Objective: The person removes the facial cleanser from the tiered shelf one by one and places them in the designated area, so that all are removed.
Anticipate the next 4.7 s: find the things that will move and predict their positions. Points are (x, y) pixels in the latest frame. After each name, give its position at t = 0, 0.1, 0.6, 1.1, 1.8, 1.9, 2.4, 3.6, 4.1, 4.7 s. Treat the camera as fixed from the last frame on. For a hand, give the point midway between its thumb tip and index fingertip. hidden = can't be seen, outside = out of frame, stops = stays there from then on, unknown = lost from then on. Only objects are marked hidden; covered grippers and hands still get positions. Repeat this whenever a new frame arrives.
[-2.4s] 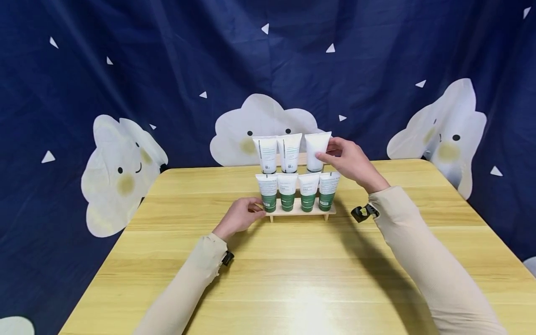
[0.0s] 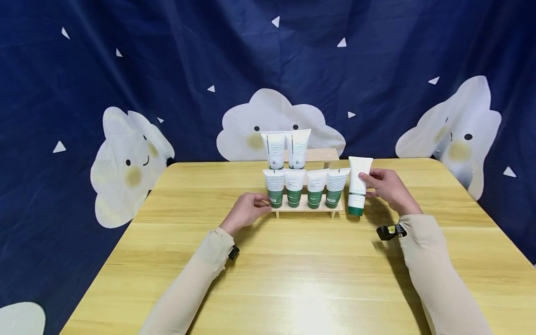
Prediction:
white cleanser tube with green cap: (358, 185) (358, 187) (360, 186) (356, 191) (352, 193) stops
right hand: (359, 174) (359, 176) (365, 175) (353, 182) (352, 186) (352, 186) (352, 183) (310, 140) (299, 145) (309, 142)

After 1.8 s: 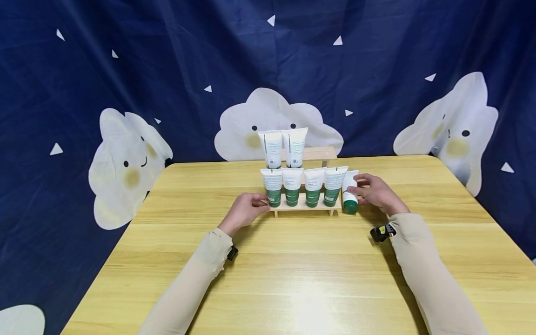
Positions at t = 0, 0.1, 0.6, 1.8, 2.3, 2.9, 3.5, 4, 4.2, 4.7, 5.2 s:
white cleanser tube with green cap: (295, 149) (295, 149) (295, 149) (295, 149) (295, 149) (303, 149) (328, 144) (358, 150) (366, 152) (378, 157) (382, 167)
right hand: (350, 184) (350, 184) (350, 182) (307, 139) (296, 144) (306, 141) (334, 134) (364, 138) (374, 142) (389, 144) (388, 152)

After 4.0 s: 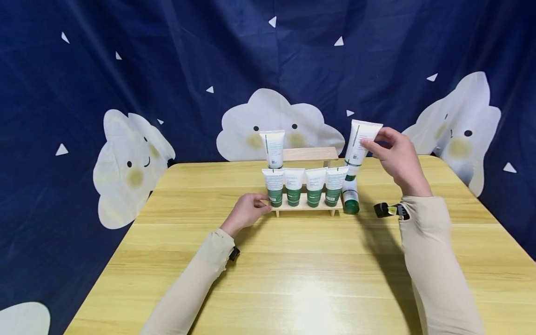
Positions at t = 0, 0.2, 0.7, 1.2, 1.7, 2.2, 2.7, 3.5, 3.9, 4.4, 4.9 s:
white cleanser tube with green cap: (359, 150) (367, 152) (379, 157) (383, 168) (376, 179) (372, 187) (367, 189) (361, 190) stops
right hand: (364, 139) (375, 142) (390, 144) (389, 152) (381, 164) (376, 172) (373, 175) (366, 179) (364, 180) (365, 180) (368, 169)

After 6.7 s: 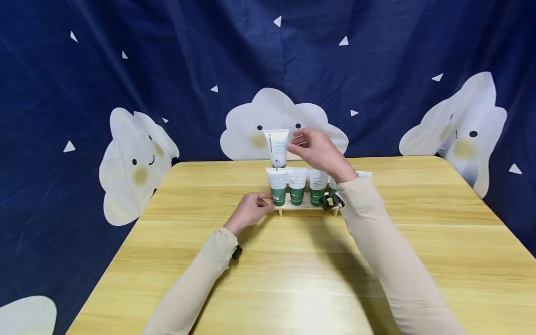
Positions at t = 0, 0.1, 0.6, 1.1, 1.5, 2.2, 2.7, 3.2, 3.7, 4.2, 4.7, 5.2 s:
white cleanser tube with green cap: (278, 149) (277, 149) (278, 150) (282, 147) (300, 138) (358, 132) (376, 145) (388, 159) (389, 176) (383, 189) (377, 192) (376, 192)
right hand: (289, 140) (285, 142) (280, 151) (285, 146) (305, 135) (361, 127) (381, 138) (395, 149) (398, 164) (390, 179) (382, 182) (380, 180)

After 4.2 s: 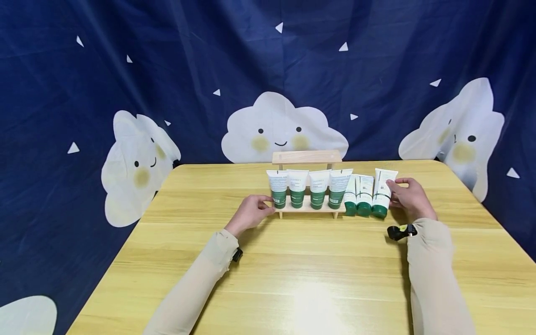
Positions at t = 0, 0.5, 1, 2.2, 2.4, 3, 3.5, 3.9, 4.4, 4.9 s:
small white and green cleanser tube: (338, 189) (338, 189) (338, 189) (338, 189) (337, 188) (340, 187) (356, 179) (379, 170) (394, 170) (398, 177)
right hand: (390, 182) (382, 185) (379, 183) (343, 176) (341, 182) (342, 184) (360, 176) (380, 169) (399, 167) (402, 173)

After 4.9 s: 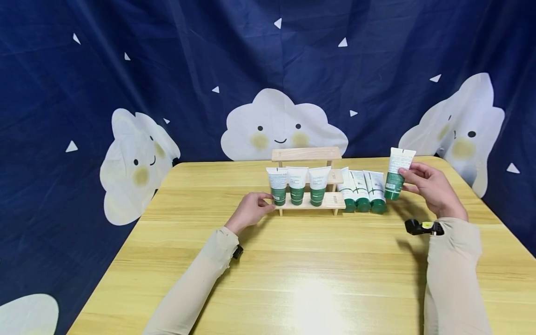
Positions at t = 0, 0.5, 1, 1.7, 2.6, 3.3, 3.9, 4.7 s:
small white and green cleanser tube: (398, 173) (398, 181) (394, 189) (391, 193) stops
right hand: (402, 170) (400, 178) (398, 183) (398, 187) (397, 183) (384, 154) (340, 162) (320, 178)

